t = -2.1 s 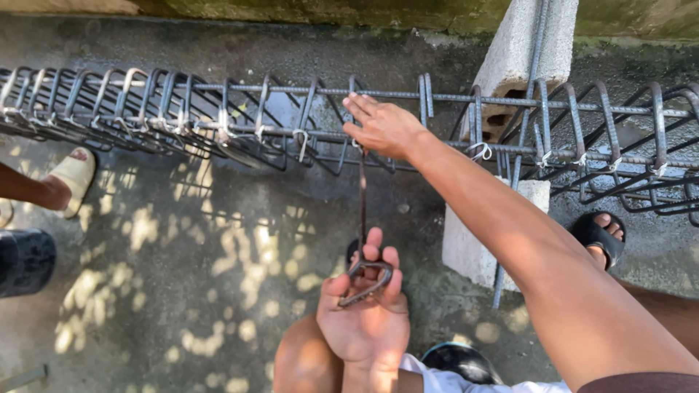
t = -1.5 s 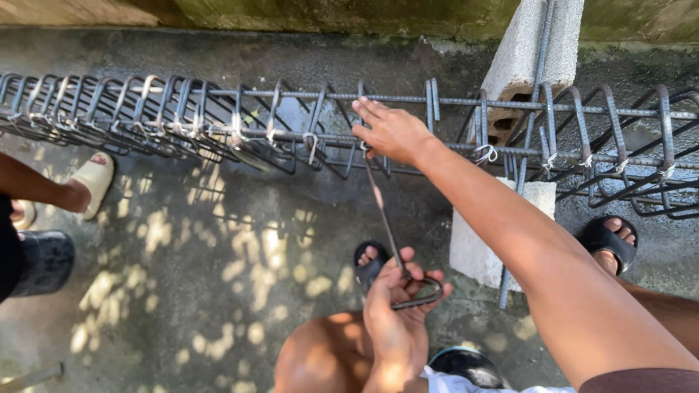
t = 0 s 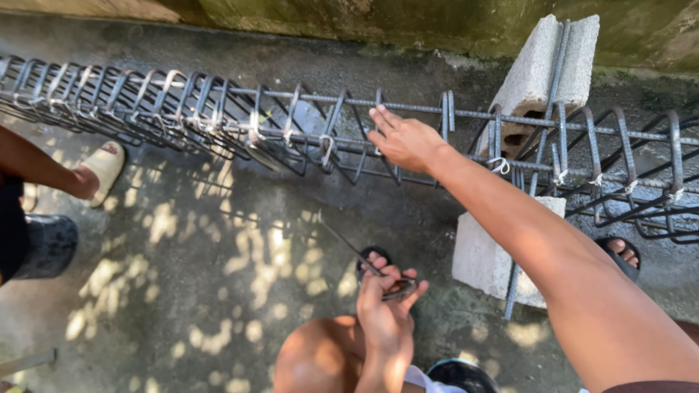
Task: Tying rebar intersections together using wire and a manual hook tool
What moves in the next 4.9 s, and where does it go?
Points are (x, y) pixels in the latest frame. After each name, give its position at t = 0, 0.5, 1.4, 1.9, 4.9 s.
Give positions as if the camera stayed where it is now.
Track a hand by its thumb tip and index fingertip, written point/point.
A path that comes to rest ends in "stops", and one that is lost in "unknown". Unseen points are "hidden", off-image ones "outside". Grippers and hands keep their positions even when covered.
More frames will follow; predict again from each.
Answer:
metal rebar tying hook: (358, 255) (379, 249) (376, 210) (482, 235) (496, 197)
left hand: (386, 279)/(384, 263) (392, 282)/(397, 261) (400, 263)/(407, 267) (468, 303)/(477, 293) (496, 246)/(488, 259)
right hand: (388, 144)/(380, 131) (387, 138)/(381, 131) (558, 232)/(550, 211) (554, 269)/(543, 213) (431, 363)/(438, 358)

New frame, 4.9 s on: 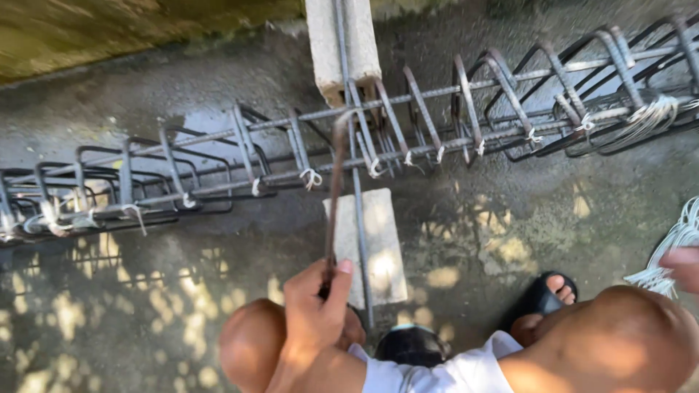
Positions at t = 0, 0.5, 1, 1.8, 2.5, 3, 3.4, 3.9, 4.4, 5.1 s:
metal rebar tying hook: (333, 207) (356, 204) (391, 210) (416, 244) (594, 267) (647, 210) (634, 183) (562, 195) (532, 200) hidden
black bucket with blue rim: (410, 347) (416, 342) (426, 326) (449, 323) (481, 325) (568, 272) (629, 239) (670, 171) (646, 208) (620, 256)
left hand: (344, 275)/(344, 288) (357, 248)/(350, 277) (389, 254)/(384, 275) (406, 284)/(401, 301) (593, 320)/(579, 329) (644, 253)/(624, 271) (623, 207)/(596, 216) (561, 208)/(555, 214) (528, 206)/(526, 200) (547, 189)/(536, 197)
right hand: (390, 326)/(393, 321) (438, 358)/(420, 311) (432, 343)/(413, 305) (458, 347)/(456, 300) (502, 339)/(518, 313) (583, 306)/(608, 254) (641, 266)/(667, 215) (690, 184)/outside (676, 215)/(670, 173) (646, 252)/(621, 219)

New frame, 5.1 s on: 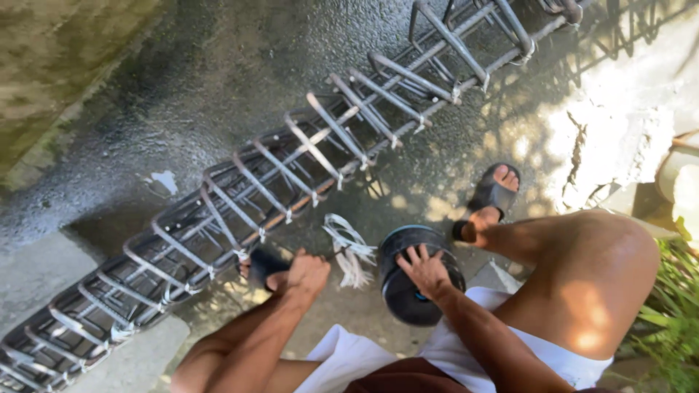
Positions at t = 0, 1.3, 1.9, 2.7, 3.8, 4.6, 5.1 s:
metal rebar tying hook: hidden (334, 283) (255, 361) outside outside (278, 296) (219, 321)
black bucket with blue rim: (421, 275) (407, 244) stops
bundle of silver tie wires: (349, 251) (331, 263) (356, 299) outside outside (303, 291) (298, 267)
left hand: (319, 267)/(319, 270) (303, 334)/(309, 308) outside/(304, 391) outside outside (290, 356)/(276, 322) (239, 371)/(222, 348)
right hand: (422, 284)/(401, 256) (344, 292)/(342, 285) (387, 342)/(369, 334) outside outside (263, 319)/(254, 305) (265, 281)/(262, 264)

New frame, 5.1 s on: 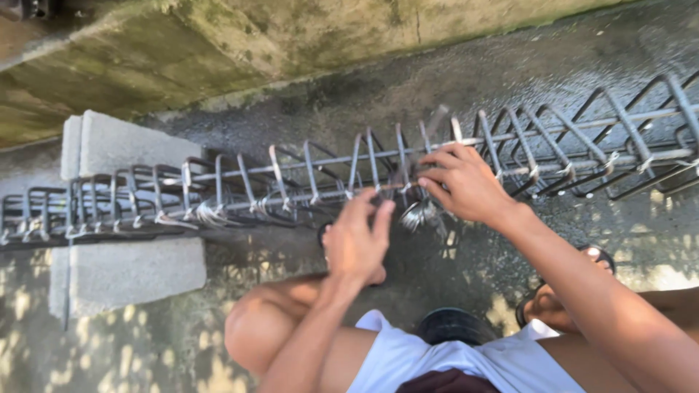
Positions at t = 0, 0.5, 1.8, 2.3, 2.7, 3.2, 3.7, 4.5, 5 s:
metal rebar tying hook: (402, 169) (279, 166) (352, 118) (507, 88) (538, 235) (431, 180) (470, 197) (512, 196) (539, 207)
single looped tie wire: hidden hidden hidden (490, 214) (520, 201) (511, 170) (523, 203) (511, 180) (538, 185)
left hand: (387, 206)/(372, 200) (264, 210)/(257, 192) (320, 186)/(316, 184) (473, 174)/(481, 173) (510, 246)/(498, 191) (462, 224)/(469, 214) (476, 260)/(477, 204) (488, 230)/(488, 228) (496, 226)/(484, 224)
right hand: (422, 183)/(422, 177) (425, 193)/(422, 187) (412, 227)/(416, 157) (515, 163)/(469, 172) (618, 134)/(577, 167) (571, 147)/(540, 116) (544, 171)/(534, 173) (527, 147)/(527, 146) (557, 149)/(570, 138)

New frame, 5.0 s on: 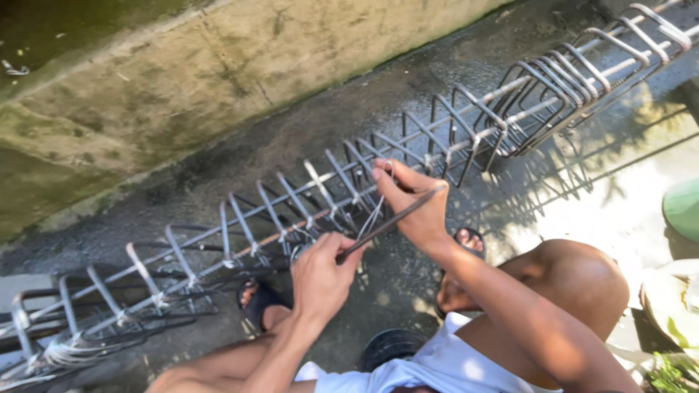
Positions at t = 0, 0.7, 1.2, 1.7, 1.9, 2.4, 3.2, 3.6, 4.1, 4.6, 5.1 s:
metal rebar tying hook: (388, 224) (402, 150) (352, 104) (358, 129) (358, 169) (355, 152) (373, 108) (391, 110) (457, 159) (497, 147) (486, 133)
single looped tie wire: (378, 207) (434, 140) (427, 118) (422, 136) (408, 148) (402, 133) (429, 106) (427, 121) (471, 165) (505, 150) (505, 146)
left hand: (363, 253)/(354, 254) (386, 200)/(392, 209) (373, 191)/(380, 190) (392, 173)/(399, 177) (391, 173)/(396, 178) (382, 168)/(385, 172) (394, 165)/(396, 165) (393, 178)/(395, 182) (435, 201)/(440, 208) (488, 182)/(494, 191) (494, 167)/(502, 172)
right hand: (378, 176)/(383, 165) (455, 106)/(448, 91) (455, 90)/(445, 80) (383, 357)/(391, 354) (385, 316)/(375, 322) (555, 286)/(569, 278) (509, 96)/(515, 95) (510, 109)/(512, 97) (517, 97)/(519, 96) (543, 118)/(539, 104) (529, 120)/(532, 97)

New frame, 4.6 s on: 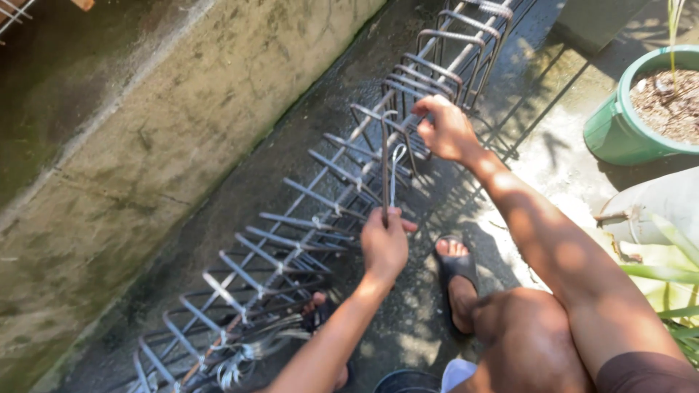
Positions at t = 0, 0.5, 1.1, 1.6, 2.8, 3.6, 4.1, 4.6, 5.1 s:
metal rebar tying hook: (386, 175) (380, 157) (398, 148) (409, 134) (388, 172) (404, 185) (406, 190) (401, 192) (401, 195)
single looped tie wire: (394, 175) (403, 161) (410, 155) (414, 154) (408, 149) (408, 144) stops
left hand: (392, 212)/(403, 217) (402, 185)/(412, 186) (417, 180)/(425, 180) (425, 175)/(430, 181) (381, 217)/(375, 194) (426, 242)/(399, 206) (452, 263)/(407, 215) (445, 269)/(404, 226) (453, 268)/(406, 220)
right hand: (421, 123)/(413, 111) (410, 130)/(406, 106) (404, 131)/(409, 114) (429, 108)/(422, 130) (405, 122)/(398, 139) (400, 127)/(401, 146) (411, 141)/(405, 143) (407, 161)/(401, 140) (401, 159)/(404, 150)

